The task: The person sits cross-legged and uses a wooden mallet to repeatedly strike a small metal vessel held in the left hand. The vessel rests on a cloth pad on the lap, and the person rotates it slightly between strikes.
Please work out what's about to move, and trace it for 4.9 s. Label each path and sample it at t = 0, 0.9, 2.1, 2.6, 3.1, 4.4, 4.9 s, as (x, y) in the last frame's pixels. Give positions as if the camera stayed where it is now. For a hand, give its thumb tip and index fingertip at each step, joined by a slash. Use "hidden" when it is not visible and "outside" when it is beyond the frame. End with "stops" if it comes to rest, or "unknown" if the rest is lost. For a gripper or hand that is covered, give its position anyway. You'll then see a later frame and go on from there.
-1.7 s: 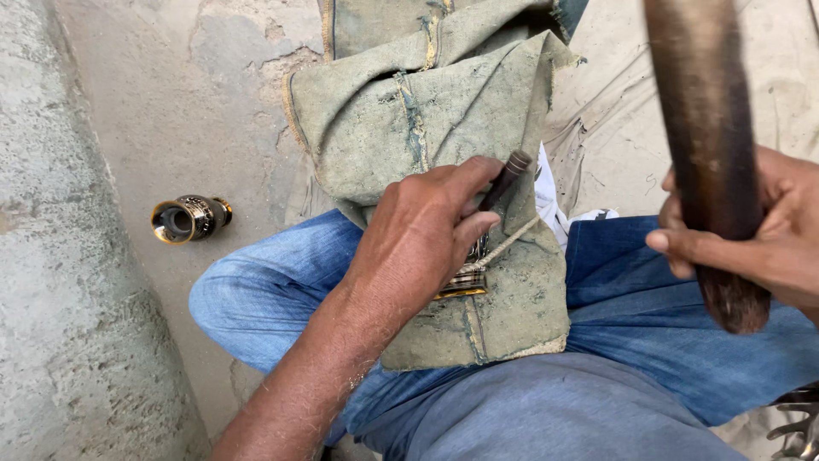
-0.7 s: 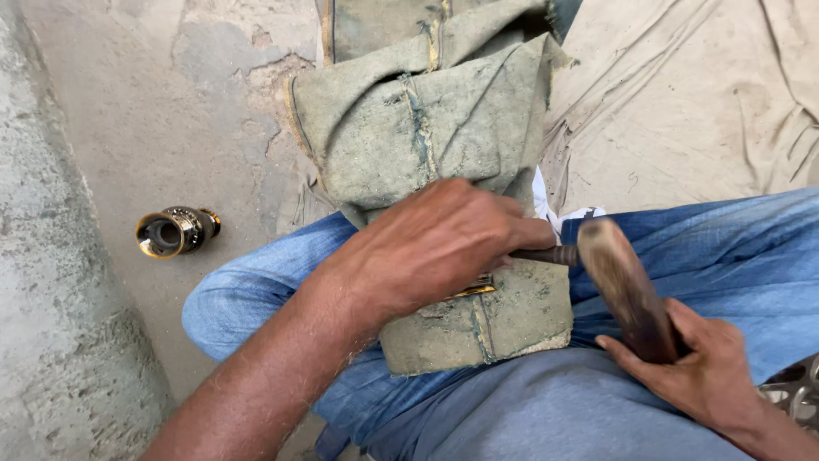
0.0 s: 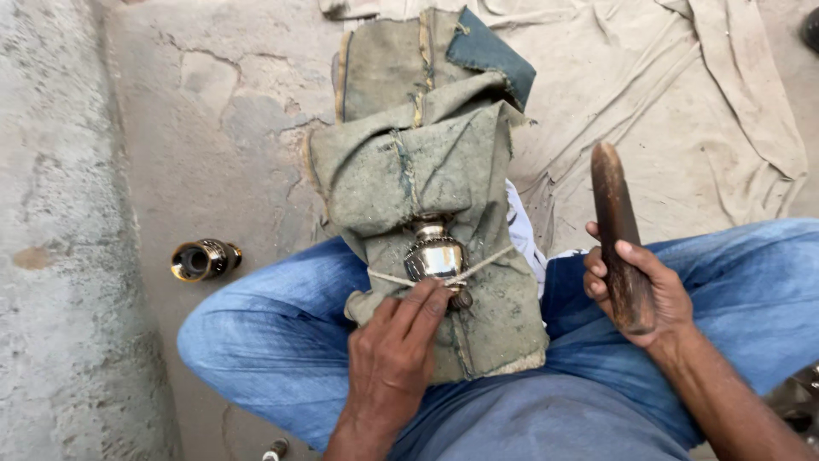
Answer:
dark wooden mallet stick: (619, 237) (656, 237) (639, 143) (522, 122) (696, 125) (670, 247) (617, 295)
small dark metal chisel: (458, 300) (429, 244) (466, 231) (423, 248) (439, 237) (498, 254) (514, 276)
left hand: (430, 319)/(445, 285) (442, 266)/(432, 231) (469, 262)/(464, 212) (441, 262)/(413, 234) (454, 261)/(428, 217) (488, 278)/(504, 240) (491, 282)/(532, 256)
right hand: (622, 246)/(589, 232) (654, 240)/(629, 229) (624, 224)/(618, 180) (599, 179)/(576, 130) (634, 168)/(648, 127) (619, 322)/(629, 307) (577, 346)/(599, 338)

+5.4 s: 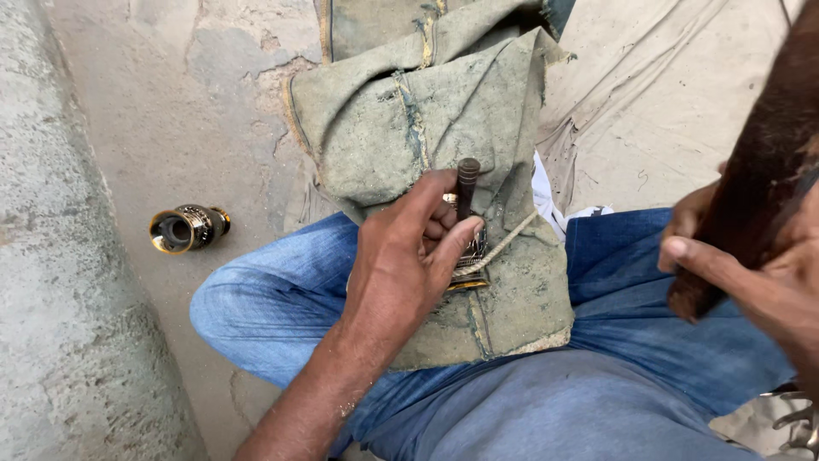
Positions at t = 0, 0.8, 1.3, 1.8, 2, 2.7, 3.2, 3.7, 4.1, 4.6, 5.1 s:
dark wooden mallet stick: (768, 147) (730, 94) (711, 120) (648, 176) (639, 178) (714, 119) (618, 98) (508, 93) (435, 9) (533, 140) (678, 117)
small dark metal chisel: (465, 199) (461, 201) (424, 192) (383, 242) (370, 251) (428, 211) (441, 198) (429, 205) (406, 228) (400, 234) (365, 250)
left hand: (476, 231)/(459, 186) (474, 230)/(453, 183) (452, 217)/(427, 176) (405, 247)/(383, 232) (395, 255)/(372, 240) (448, 234)/(421, 192) (456, 225)/(428, 177) (450, 227)/(423, 189) (436, 227)/(406, 229) (433, 227)/(412, 238) (391, 247)/(370, 243)
right hand: (665, 238)/(681, 225) (687, 208)/(704, 192) (683, 216)/(707, 154) (632, 183)/(631, 169) (620, 184)/(612, 179) (645, 191)/(686, 135) (675, 153)/(650, 81) (606, 121)/(563, 33) (519, 113)/outside (573, 180)/(535, 112) (628, 202)/(633, 133)

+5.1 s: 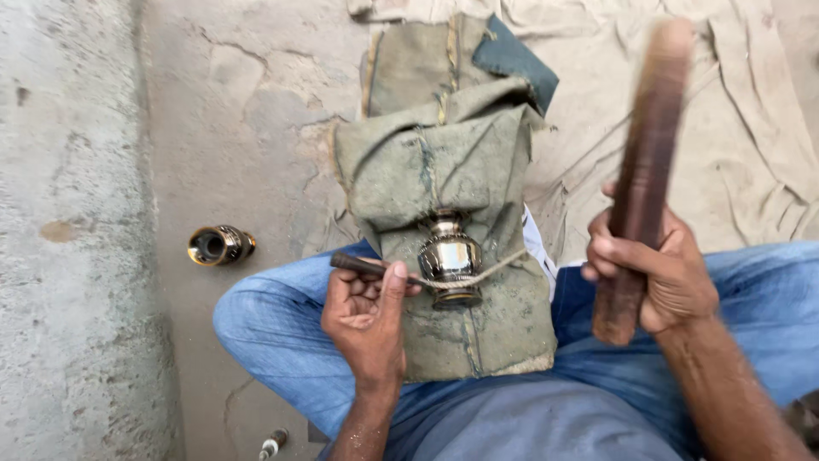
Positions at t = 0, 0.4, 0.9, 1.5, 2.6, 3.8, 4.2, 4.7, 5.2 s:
dark wooden mallet stick: (644, 179) (777, 306) (716, 276) (649, 279) (673, 323) (682, 219) (708, 214) (631, 326) (638, 275)
small dark metal chisel: (376, 269) (475, 303) (433, 256) (475, 225) (507, 266) (476, 233) (482, 240) (510, 272) (386, 280)
left hand: (399, 268)/(382, 264) (500, 307)/(484, 295) (458, 269)/(449, 257) (473, 255)/(474, 211) (494, 282)/(525, 251) (477, 260)/(477, 211) (483, 265)/(485, 214) (489, 291)/(519, 263) (418, 282)/(413, 253)
right hand: (605, 247)/(610, 191) (692, 390)/(704, 300) (656, 338)/(660, 211) (624, 342)/(626, 277) (607, 358)/(632, 347) (651, 298)/(668, 267) (657, 308)/(671, 275) (624, 372)/(642, 341) (596, 289)/(604, 274)

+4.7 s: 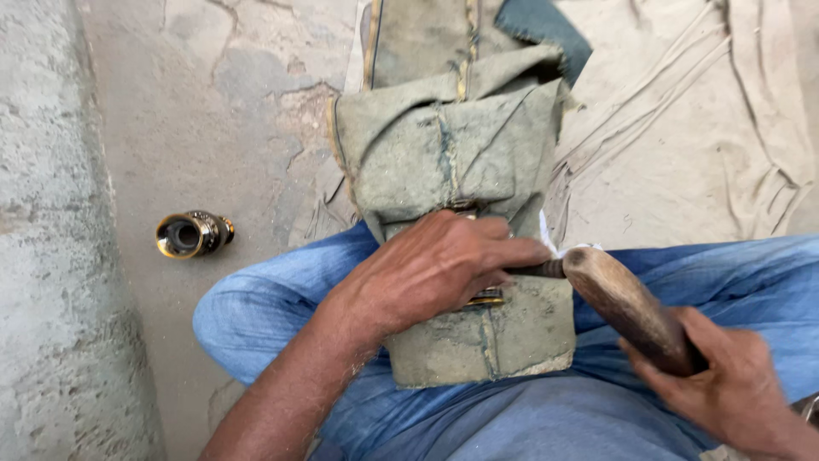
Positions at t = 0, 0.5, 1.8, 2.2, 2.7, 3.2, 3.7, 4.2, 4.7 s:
dark wooden mallet stick: (636, 314) (644, 261) (607, 241) (606, 238) (614, 239) (635, 258) (610, 263) (608, 253) (620, 256)
small dark metal chisel: (531, 268) (394, 279) hidden hidden (315, 209) (383, 217) (383, 215) hidden hidden
engraved black and brass vase: (481, 284) (481, 284) (467, 273) (479, 251) stops
left hand: (507, 288)/(541, 259) (429, 279)/(425, 248) (449, 290)/(447, 208) (370, 273)/(355, 223) (322, 216)/(320, 193) (394, 230)/(385, 217) (393, 230)/(382, 208) unknown
right hand: (628, 359)/(647, 329) (601, 276)/(608, 260) (597, 220)/(589, 218) (592, 222)/(587, 221) (595, 218)/(589, 217) (625, 243)/(613, 239) (601, 250)/(593, 245) (591, 235)/(585, 231) (606, 237)/(601, 232)

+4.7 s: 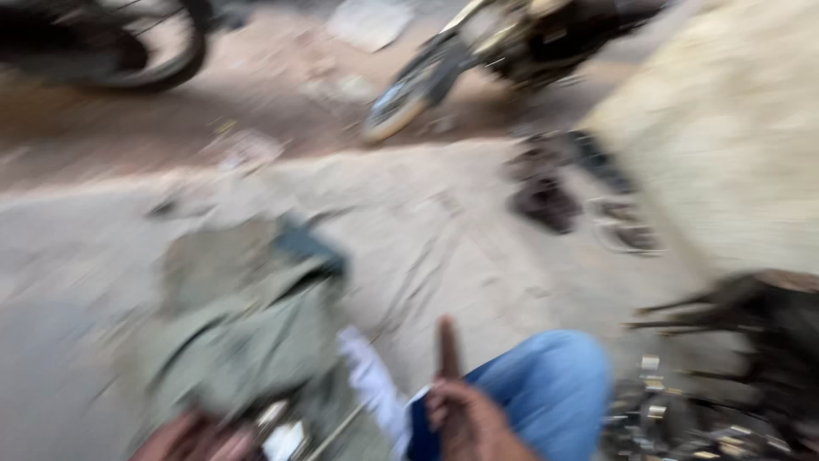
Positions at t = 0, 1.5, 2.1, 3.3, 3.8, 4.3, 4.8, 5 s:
dark wooden mallet stick: (452, 391) (324, 315) (326, 314) (449, 409) (454, 348) (382, 304) (326, 265) (371, 314)
small dark metal chisel: hidden (228, 439) (249, 412) (324, 396) (317, 394) (283, 393) (260, 410) (259, 406)
left hand: (242, 433)/(230, 411) (258, 433)/(237, 450) (278, 423)/(252, 404) (316, 432)/(334, 373) (315, 432)/(321, 381) (294, 430)/(282, 385) (283, 428)/(256, 406) (286, 423)/(261, 400)
right hand: (434, 378)/(432, 374) (388, 329)/(325, 276) (383, 309)/(329, 279) outside/(455, 407) (472, 415)/(469, 373) (431, 342)/(393, 300) (380, 308)/(345, 265) (416, 316)/(363, 278)

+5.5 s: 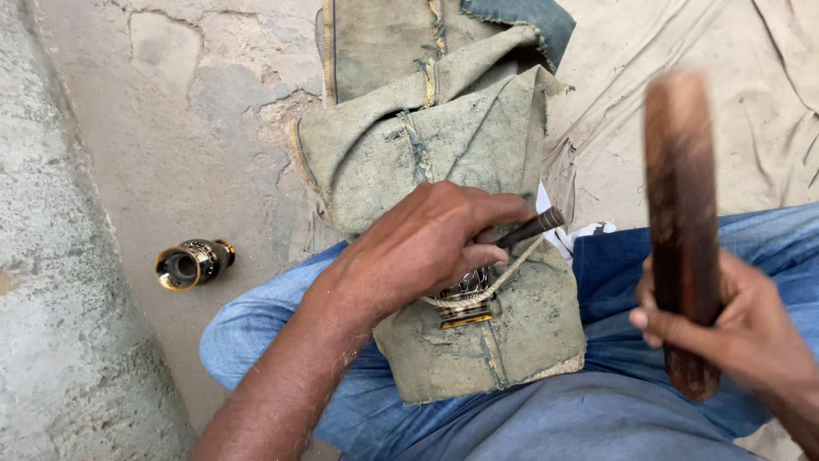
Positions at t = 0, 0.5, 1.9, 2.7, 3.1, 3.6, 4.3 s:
dark wooden mallet stick: (683, 230) (630, 283) (684, 167) (641, 250) (719, 234) (668, 156) (661, 199)
small dark metal chisel: (522, 233) (527, 248) (487, 214) (512, 240) (471, 206) (483, 229) (494, 190)
left hand: (509, 266)/(538, 210) (506, 275)/(550, 228) (488, 251)/(487, 189) (501, 274)/(522, 225) (478, 245)/(473, 182) (485, 264)/(478, 205) (496, 228)/(494, 182)
right hand: (638, 319)/(653, 276) (625, 353)/(645, 317) (665, 261)/(684, 233) (650, 309)/(670, 276) (635, 305)/(646, 280) (651, 265)/(665, 216) (635, 271)/(641, 223)

